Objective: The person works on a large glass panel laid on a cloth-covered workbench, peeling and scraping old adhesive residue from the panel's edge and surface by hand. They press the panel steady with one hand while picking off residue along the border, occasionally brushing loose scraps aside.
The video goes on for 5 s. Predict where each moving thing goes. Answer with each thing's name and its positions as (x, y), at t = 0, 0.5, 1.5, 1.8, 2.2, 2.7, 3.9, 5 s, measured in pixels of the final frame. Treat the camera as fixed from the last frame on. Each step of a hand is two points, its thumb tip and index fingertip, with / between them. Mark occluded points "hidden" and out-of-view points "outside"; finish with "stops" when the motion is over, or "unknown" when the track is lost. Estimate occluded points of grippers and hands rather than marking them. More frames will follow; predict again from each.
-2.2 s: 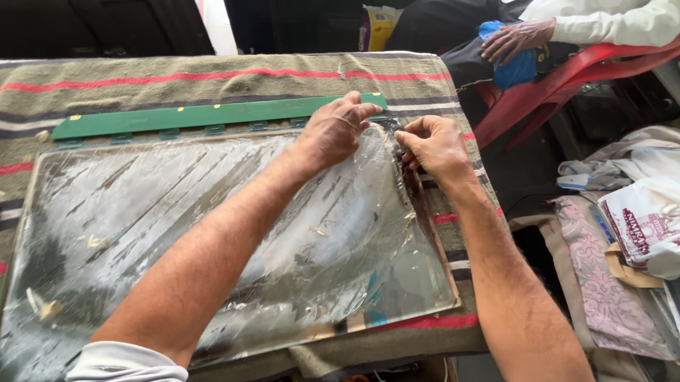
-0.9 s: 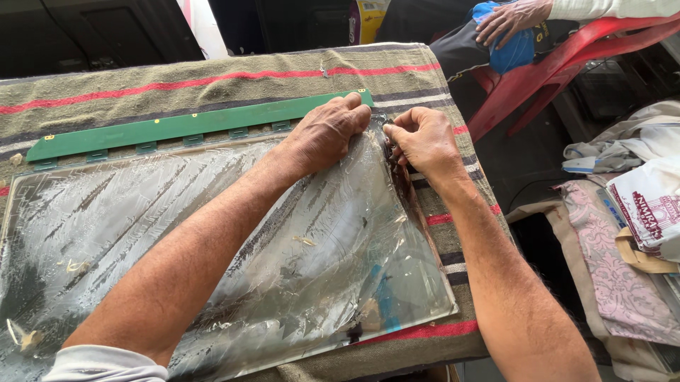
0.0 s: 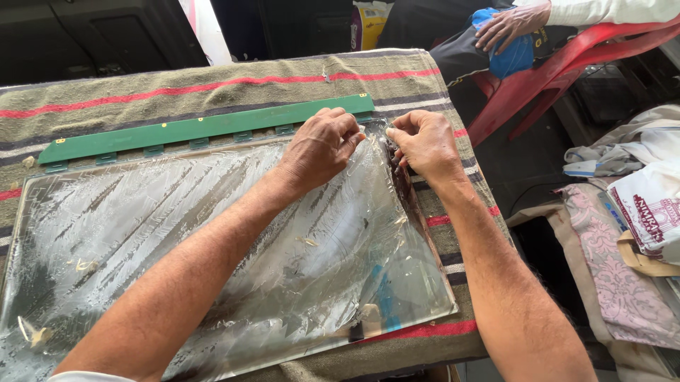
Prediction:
small metal razor blade: (388, 128) (381, 126) (368, 121) (369, 121) (369, 121) (369, 129) (379, 125) (374, 136)
left hand: (359, 136)/(353, 139) (342, 146)/(340, 145) (339, 136)/(342, 132) (343, 133)/(337, 138) (340, 134)/(337, 135) (341, 129)/(337, 135) (341, 129)/(334, 136) (341, 132)/(343, 129)
right hand: (388, 130)/(390, 129) (381, 129)/(386, 132) (370, 119)/(376, 119) (371, 120)/(378, 117) (371, 120)/(375, 119) (373, 129)/(377, 129) (381, 122)/(384, 121) (375, 134)/(379, 132)

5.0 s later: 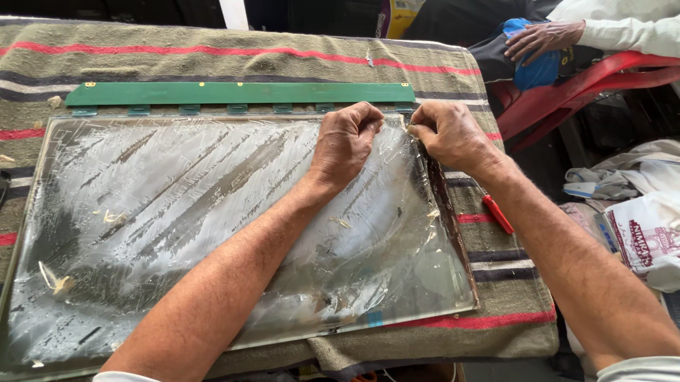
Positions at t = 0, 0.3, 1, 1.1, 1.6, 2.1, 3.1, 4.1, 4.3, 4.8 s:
small metal razor blade: (409, 128) (413, 138) (424, 171) (425, 179) (418, 154) (411, 132) (426, 189) (430, 155) (418, 130) (410, 136)
left hand: (382, 119)/(383, 117) (383, 119)/(382, 123) (385, 122)/(374, 126) (382, 122)/(374, 125) (385, 117)/(381, 124) (384, 126)/(385, 123) (386, 128)/(384, 128) (389, 125)/(381, 127) (388, 116)/(391, 113) (408, 143)/(402, 141)
right hand: (411, 127)/(414, 126) (415, 138)/(418, 137) (425, 172)/(430, 170) (428, 178)/(432, 177) (436, 179)/(438, 178) (414, 131)/(419, 130) (429, 187)/(432, 186) (431, 156)/(437, 155) (419, 132)/(421, 135) (414, 136)/(410, 142)

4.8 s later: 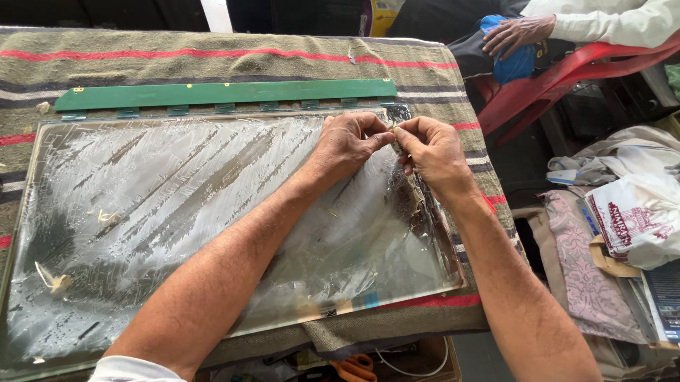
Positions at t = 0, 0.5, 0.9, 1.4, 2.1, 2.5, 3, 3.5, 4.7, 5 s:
small metal razor blade: (393, 129) (416, 129) (414, 131) (410, 135) (408, 138) (409, 138) (407, 139) stops
left hand: (392, 136)/(386, 135) (388, 134)/(372, 138) (397, 153)/(404, 149) (395, 148)/(392, 148) (398, 162)/(406, 160) (400, 164)/(401, 160) (391, 164)/(408, 155) (394, 169)/(398, 168) (396, 188)/(400, 185) (411, 189)/(419, 188)
right hand: (397, 129)/(394, 135) (417, 128)/(417, 130) (417, 128)/(417, 127) (413, 129)/(411, 129) (414, 126)/(411, 128) stops

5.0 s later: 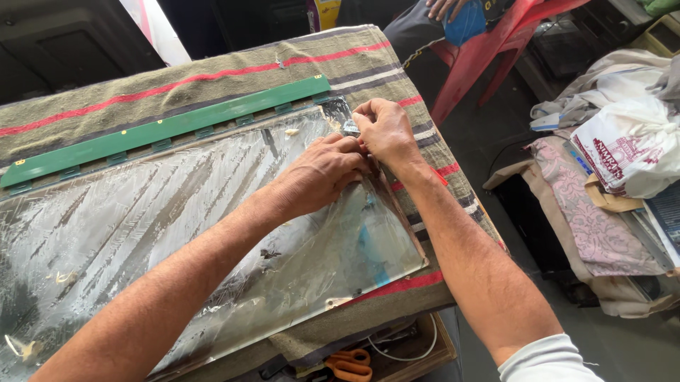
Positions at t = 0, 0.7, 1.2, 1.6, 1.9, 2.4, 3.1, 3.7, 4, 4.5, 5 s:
left hand: (362, 177)/(370, 174) (353, 190)/(357, 186) (366, 190)/(360, 187) (328, 151)/(320, 153) (339, 133)/(330, 137) (336, 129)/(332, 126) (327, 129)/(330, 131) (313, 135)/(300, 143) (328, 122)/(316, 121) (323, 125)/(325, 126) (305, 143)/(305, 144)

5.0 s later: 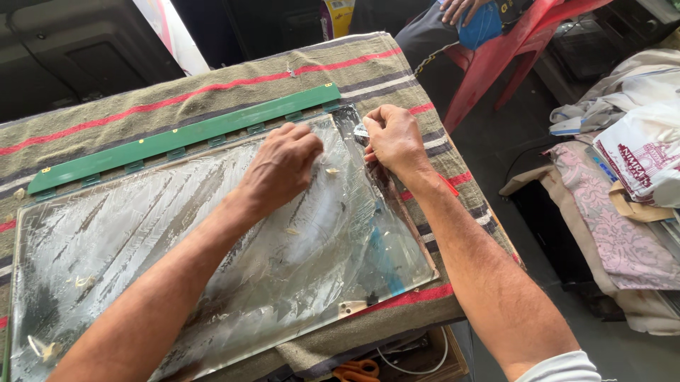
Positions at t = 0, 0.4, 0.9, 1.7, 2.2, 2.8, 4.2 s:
small metal razor blade: (361, 131) (362, 131) (361, 132) (358, 134) (358, 133) (344, 122) (338, 137)
left hand: (316, 152)/(316, 153) (321, 129)/(314, 134) (329, 120)/(337, 115) (324, 114)/(330, 115) (309, 119)/(309, 125) (314, 132)/(314, 132) (263, 178)/(262, 177)
right hand: (364, 117)/(363, 124) (363, 117)/(362, 126) (362, 118)/(361, 126) (357, 127)/(360, 129) (358, 125)/(361, 128) (347, 121)/(344, 123) (338, 137)/(337, 137)

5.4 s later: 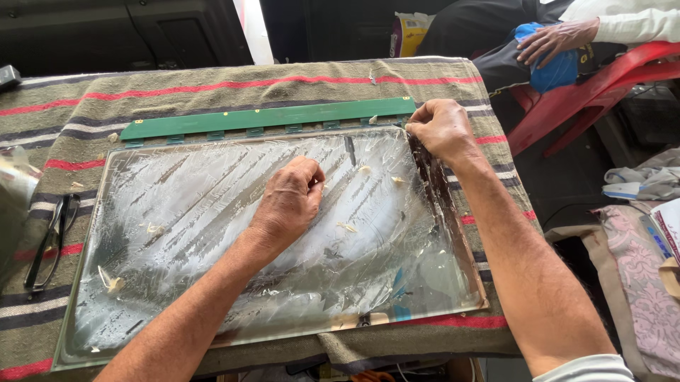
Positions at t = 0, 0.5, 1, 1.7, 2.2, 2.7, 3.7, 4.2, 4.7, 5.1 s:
left hand: (320, 184)/(319, 182) (324, 179)/(322, 181) (327, 176)/(321, 180) (328, 179)/(321, 180) (319, 175)/(322, 175) (323, 169)/(314, 186) (347, 194)/(350, 191) (392, 182)/(395, 171) (395, 177)/(398, 152) (393, 176)/(396, 150)
right hand: (408, 126)/(411, 123) (407, 123)/(412, 125) (412, 136)/(417, 137) (408, 124)/(413, 125) (412, 125)/(418, 125) (406, 125)/(411, 125) (406, 126)/(413, 125) (407, 125)/(413, 125) (409, 128)/(414, 129) (411, 135)/(417, 135)

